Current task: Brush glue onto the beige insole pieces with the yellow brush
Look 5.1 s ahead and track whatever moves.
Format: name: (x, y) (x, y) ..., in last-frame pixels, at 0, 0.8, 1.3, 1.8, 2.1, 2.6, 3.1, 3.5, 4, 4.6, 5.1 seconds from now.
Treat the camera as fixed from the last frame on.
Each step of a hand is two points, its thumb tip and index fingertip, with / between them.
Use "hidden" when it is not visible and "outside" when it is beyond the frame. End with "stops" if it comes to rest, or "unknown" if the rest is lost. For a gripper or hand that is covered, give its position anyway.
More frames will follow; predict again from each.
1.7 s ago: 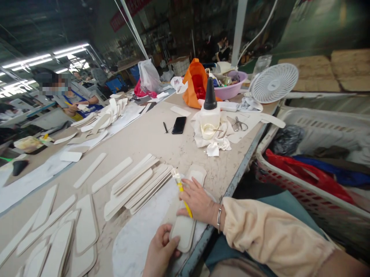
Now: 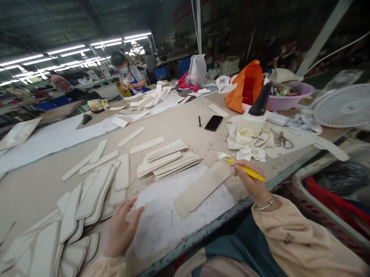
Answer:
yellow glue brush: (246, 170) (206, 184) (231, 172) (208, 200) (230, 174) (228, 170) (235, 168) (222, 187) (223, 178) (222, 181) (228, 178)
left hand: (140, 208)/(134, 200) (185, 214)/(191, 208) stops
right hand: (236, 168)/(232, 167) (202, 184)/(202, 187) (227, 171)/(226, 172) (202, 200)/(200, 204) (224, 174)/(224, 177) (223, 169)/(223, 171) (231, 169)/(229, 172) (220, 188)/(220, 190) (222, 177)/(221, 179) (220, 180)/(218, 180) (223, 179)/(221, 178)

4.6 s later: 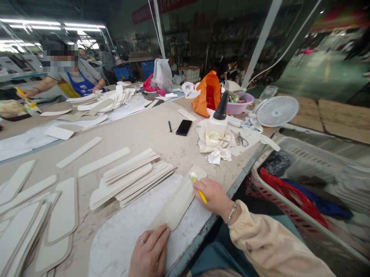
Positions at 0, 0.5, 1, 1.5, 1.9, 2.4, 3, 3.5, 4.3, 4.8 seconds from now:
yellow glue brush: (199, 190) (205, 186) (201, 191) (186, 208) (212, 181) (215, 176) (211, 177) (211, 175) (215, 176) (211, 175)
white insole strip: (129, 164) (129, 164) (129, 164) (129, 164) (129, 164) (129, 164) (133, 162) (130, 157) (186, 196) (185, 193)
left hand: (163, 241)/(170, 231) (162, 242)/(171, 230) (163, 242)/(172, 230) (164, 242)/(173, 231) (161, 241)/(169, 233) (118, 165)/(115, 164) (122, 167)/(119, 166) (121, 162)/(116, 162) (174, 204)/(171, 207) (147, 224)/(149, 221)
right hand: (197, 189)/(195, 190) (200, 188)/(198, 187) (195, 193)/(194, 197) (184, 207)/(182, 211) (206, 178)/(204, 180) (211, 175)/(207, 175) (207, 174)/(203, 176) (206, 173)/(203, 175) (202, 179)/(210, 176) (200, 176)/(207, 176)

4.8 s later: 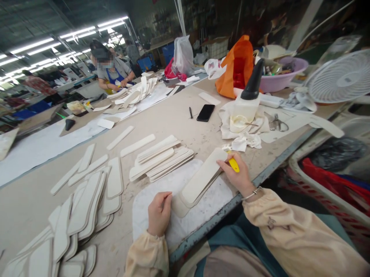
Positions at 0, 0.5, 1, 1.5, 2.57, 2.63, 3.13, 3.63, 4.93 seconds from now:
yellow glue brush: (232, 162) (229, 163) (230, 164) (234, 160) (227, 160) (226, 160) (203, 180) (220, 167) (259, 156)
left hand: (170, 197)/(171, 195) (177, 209)/(184, 202) (180, 208)/(188, 201) (180, 207)/(189, 201) stops
right hand: (219, 162)/(228, 162) (218, 165)/(226, 164) (219, 165)/(226, 164) (224, 159)/(230, 159) (222, 159)/(223, 159) (222, 158)/(222, 159) (200, 193)/(202, 186) (213, 174)/(214, 166) (246, 154)/(251, 153)

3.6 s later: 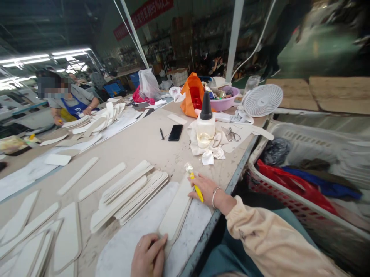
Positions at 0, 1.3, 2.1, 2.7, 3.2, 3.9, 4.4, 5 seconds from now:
yellow glue brush: (195, 185) (221, 170) (215, 164) (216, 163) (210, 166) (207, 170) (202, 173) (196, 182)
beige insole base piece: (180, 213) hidden (209, 213) (211, 215) (205, 211) (205, 219) (201, 222) (196, 233)
white insole strip: (177, 209) hidden (203, 206) (206, 210) (202, 206) (203, 213) (199, 217) (194, 228)
right hand: (190, 194)/(189, 185) (211, 171)/(215, 168) (201, 166)/(208, 164) (203, 167)/(211, 166) (197, 170)/(205, 168) (193, 176)/(202, 171) (188, 180)/(198, 175) (182, 187)/(192, 183)

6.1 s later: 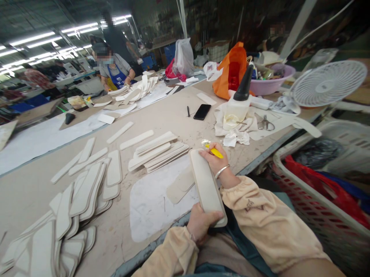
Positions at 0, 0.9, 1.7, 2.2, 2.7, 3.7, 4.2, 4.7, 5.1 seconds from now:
yellow glue brush: (214, 151) (212, 153) (213, 154) (216, 154) (223, 152) (244, 114) (247, 112) (258, 114) (210, 159)
beige insole base piece: (208, 189) (201, 192) (200, 196) (134, 170) (93, 177) stops
white insole strip: (208, 186) (201, 190) (199, 194) (133, 168) (93, 176) stops
left hand: (224, 215)/(220, 202) (198, 205)/(196, 207) (197, 211)/(192, 205) (109, 192)/(112, 178) (96, 181)/(89, 181) (184, 193)/(181, 186) (184, 193)/(184, 186) (181, 191)/(186, 190) (181, 193)/(185, 193)
right hand: (201, 152)/(210, 151) (202, 155)/(208, 154) (203, 159)/(208, 155) (207, 154)/(213, 151) (213, 151)/(214, 148) (238, 110)/(240, 116) (241, 108)/(241, 122) (250, 111)/(249, 123) (206, 156)/(205, 160)

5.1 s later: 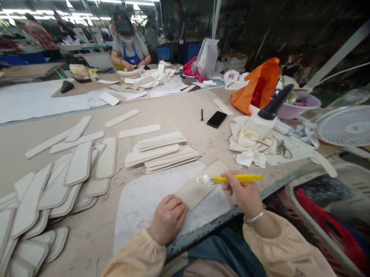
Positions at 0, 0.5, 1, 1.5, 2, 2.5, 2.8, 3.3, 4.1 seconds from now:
yellow glue brush: (230, 179) (210, 185) (241, 166) (212, 189) (227, 178) (246, 166) (252, 166) (280, 166) (270, 164)
left hand: (185, 209)/(189, 209) (184, 208)/(188, 211) (184, 209)/(188, 211) (182, 214)/(188, 212) (183, 213)/(189, 212) (183, 213)/(189, 213) (184, 212)/(190, 213) (155, 153)/(154, 152) (150, 140)/(147, 138)
right hand: (226, 175)/(223, 177) (210, 181)/(208, 188) (237, 161)/(233, 168) (211, 184)/(209, 193) (223, 175)/(225, 190) (242, 162)/(239, 176) (249, 161)/(242, 164) (277, 160)/(270, 157) (269, 159)/(259, 157)

